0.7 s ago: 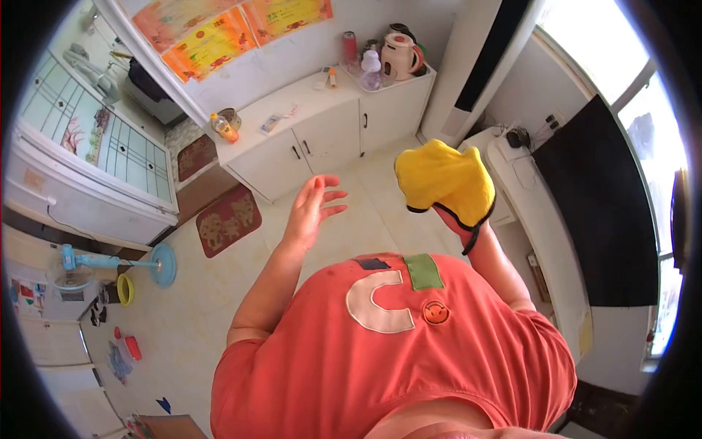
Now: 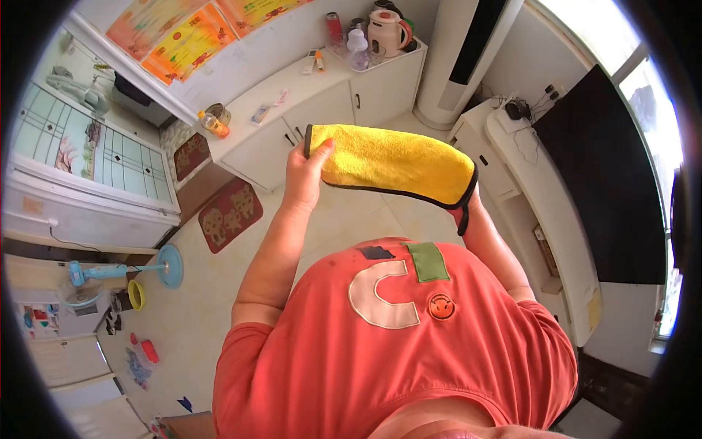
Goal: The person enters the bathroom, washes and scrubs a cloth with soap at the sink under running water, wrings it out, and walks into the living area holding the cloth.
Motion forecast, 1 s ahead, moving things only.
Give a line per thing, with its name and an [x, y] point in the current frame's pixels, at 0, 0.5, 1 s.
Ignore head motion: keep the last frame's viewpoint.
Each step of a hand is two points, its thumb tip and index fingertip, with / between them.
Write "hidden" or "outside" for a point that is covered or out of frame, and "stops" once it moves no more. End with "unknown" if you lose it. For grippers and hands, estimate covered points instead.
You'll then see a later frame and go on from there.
yellow cloth with black trim: [393, 164] [429, 161] [494, 167]
left hand: [329, 141]/[334, 136] [385, 116]/[390, 100] [509, 172]/[516, 154]
right hand: [454, 158]/[437, 151] [464, 149]/[444, 151] [507, 153]/[490, 148]

